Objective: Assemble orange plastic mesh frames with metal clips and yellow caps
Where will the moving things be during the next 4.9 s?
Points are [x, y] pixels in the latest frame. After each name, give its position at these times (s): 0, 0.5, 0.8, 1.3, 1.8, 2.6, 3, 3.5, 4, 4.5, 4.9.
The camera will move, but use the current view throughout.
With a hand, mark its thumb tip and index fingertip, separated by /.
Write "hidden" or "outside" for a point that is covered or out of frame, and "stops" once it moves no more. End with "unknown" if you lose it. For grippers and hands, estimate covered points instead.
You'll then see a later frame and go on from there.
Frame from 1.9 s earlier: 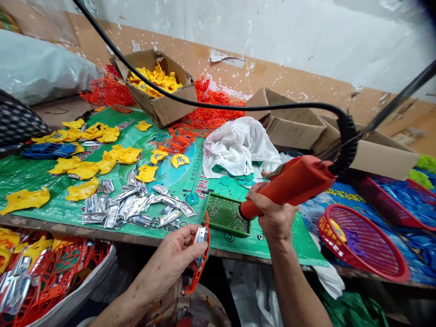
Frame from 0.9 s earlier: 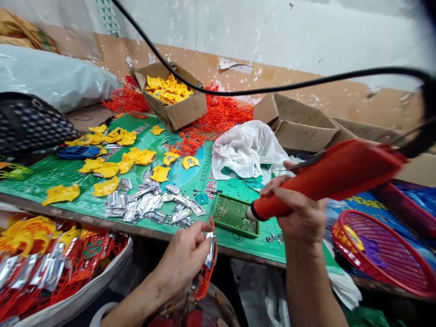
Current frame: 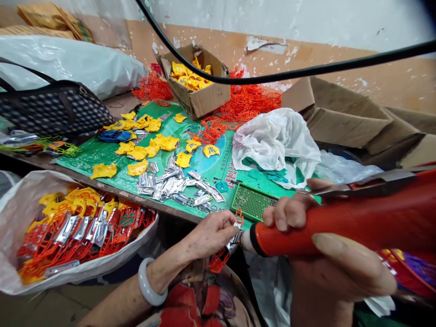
red electric screwdriver: [358, 221] [353, 217] [359, 217] [374, 198] [376, 203] [383, 213] [386, 214] [387, 216] [388, 215] [391, 214] [401, 208]
orange mesh frame with metal clips: [229, 243] [226, 243] [226, 242] [224, 246] [226, 245] [223, 250] [224, 251] [224, 249] [225, 250] [225, 251] [224, 241]
left hand: [240, 230]/[239, 232] [239, 225]/[235, 230] [237, 223]/[238, 217] [237, 236]/[243, 231] [235, 233]/[236, 237] [232, 235]/[234, 243] [233, 236]/[237, 245] [231, 237]/[236, 246] [231, 237]/[236, 245] [231, 237]/[238, 245] [228, 224]/[234, 228]
right hand: [327, 240]/[325, 188] [316, 230]/[316, 198] [317, 229]/[322, 196] [321, 205]/[327, 183] [321, 212]/[328, 186] [328, 226]/[335, 191] [333, 230]/[334, 185] [326, 229]/[332, 186] [319, 230]/[329, 198] [316, 226]/[325, 182] [346, 213]/[357, 166]

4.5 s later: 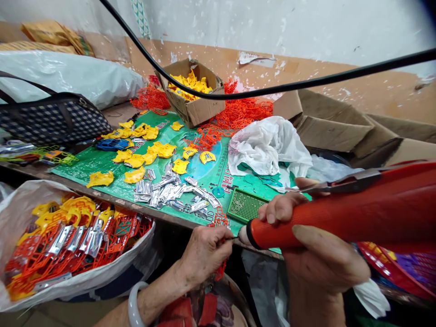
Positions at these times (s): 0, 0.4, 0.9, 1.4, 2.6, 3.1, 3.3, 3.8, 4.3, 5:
red electric screwdriver: hidden hidden hidden hidden hidden hidden hidden [320, 161] [307, 167] [285, 152]
orange mesh frame with metal clips: [221, 256] [220, 246] [225, 225] [228, 225] [227, 226] [227, 224] [221, 224] [210, 229] [202, 241] [167, 284]
left hand: [227, 242]/[234, 250] [224, 229]/[230, 233] [224, 218]/[219, 203] [227, 218]/[227, 218] [226, 216]/[223, 224] [227, 212]/[223, 222] [223, 212]/[219, 220] [205, 216]/[209, 211] [194, 221]/[196, 227] [149, 262]/[148, 262]
right hand: [299, 226]/[306, 186] [322, 213]/[330, 171] [286, 209]/[297, 171] [275, 206]/[289, 170] [249, 210]/[258, 176] [251, 207]/[255, 196] [277, 192]/[293, 172] [289, 169]/[303, 165] [288, 167]/[310, 160] [190, 289]/[197, 255]

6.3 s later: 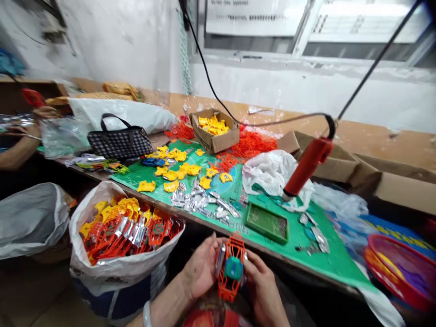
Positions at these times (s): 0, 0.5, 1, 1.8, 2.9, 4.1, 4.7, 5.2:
orange mesh frame with metal clips: [232, 266] [230, 240] [221, 211] [222, 208] [233, 214] [238, 249] [235, 248] [245, 263]
yellow cap with blue markings: [225, 177] [225, 177] [225, 177] hidden [252, 223] [242, 227] [242, 232] [247, 242]
left hand: [219, 233]/[230, 241] [232, 239]/[235, 222] [220, 200]/[221, 197] [218, 204]/[219, 195] [239, 233]/[255, 213] [237, 221]/[240, 230] [245, 236]/[245, 236] [252, 240]/[254, 245]
right hand: [243, 259]/[240, 250] [238, 229]/[237, 226] [239, 198]/[238, 197] unknown

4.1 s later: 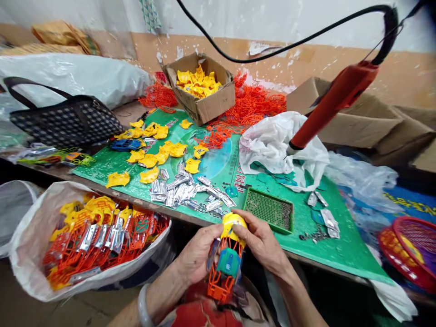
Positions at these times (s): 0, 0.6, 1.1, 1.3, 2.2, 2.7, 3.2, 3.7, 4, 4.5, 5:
red electric screwdriver: [332, 104] [332, 104] [332, 104] [354, 108] [357, 174] [354, 179] [355, 182] [369, 179] [348, 197] [324, 196] [317, 195]
orange mesh frame with metal clips: [226, 263] [223, 260] [236, 274] [235, 271] [237, 269] [237, 269] [240, 273] stops
yellow cap with blue markings: [234, 226] [235, 229] [242, 238] [243, 237] [242, 234] [242, 234] [244, 239] stops
left hand: [226, 225]/[231, 234] [236, 244]/[236, 241] [245, 243]/[248, 245] [246, 245]/[247, 245] [245, 241]/[245, 244] [245, 240]/[246, 243] [247, 244]/[249, 247] stops
right hand: [233, 225]/[228, 213] [232, 231]/[228, 217] [348, 161]/[382, 147] [327, 136]/[333, 118] [302, 181]/[309, 179] [302, 184]/[307, 176] [301, 187]/[310, 182] [307, 184]/[318, 185] [300, 208]/[316, 183] [267, 210]/[276, 197] [259, 211]/[267, 200]

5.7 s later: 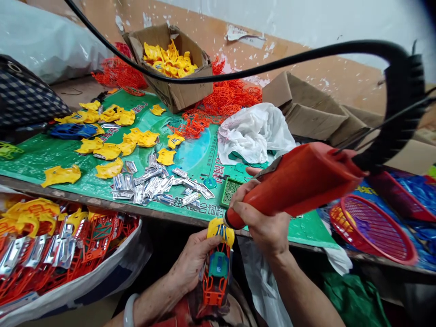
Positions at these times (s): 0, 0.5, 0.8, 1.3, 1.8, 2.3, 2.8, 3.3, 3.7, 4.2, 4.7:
red electric screwdriver: [296, 184] [329, 166] [321, 168] [319, 171] [319, 172] [354, 178] [322, 195] [315, 195] [343, 170] [327, 174] [325, 173]
orange mesh frame with metal clips: [217, 269] [217, 261] [219, 260] [219, 260] [221, 258] stops
yellow cap with blue markings: [221, 232] [220, 225] stops
left hand: [227, 237]/[228, 238] [225, 230]/[226, 236] stops
right hand: [235, 203]/[243, 199] [281, 171]/[291, 166] [277, 175]/[284, 173] [275, 177]/[280, 178] [275, 178]/[280, 178] [290, 188]/[305, 169] [263, 207]/[279, 179] [258, 207]/[276, 181] [289, 176]/[303, 170] [281, 178]/[288, 179] [280, 178]/[286, 179]

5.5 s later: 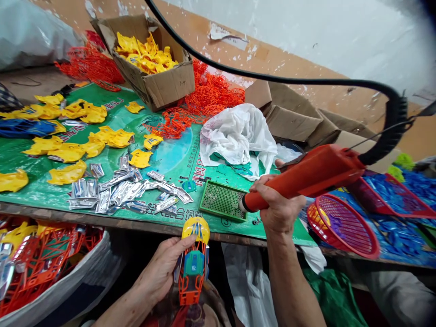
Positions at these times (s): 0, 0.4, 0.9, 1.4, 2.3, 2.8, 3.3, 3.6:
red electric screwdriver: [305, 177] [301, 179] [299, 179] [306, 203] [287, 211] [286, 215] [280, 212] [316, 182]
right hand: [259, 183]/[271, 179] [257, 184]/[266, 183] [255, 185]/[265, 180] [249, 214]/[269, 175] [225, 220]/[242, 191] [217, 223]/[235, 193] [218, 221]/[235, 194] [263, 185]/[280, 175]

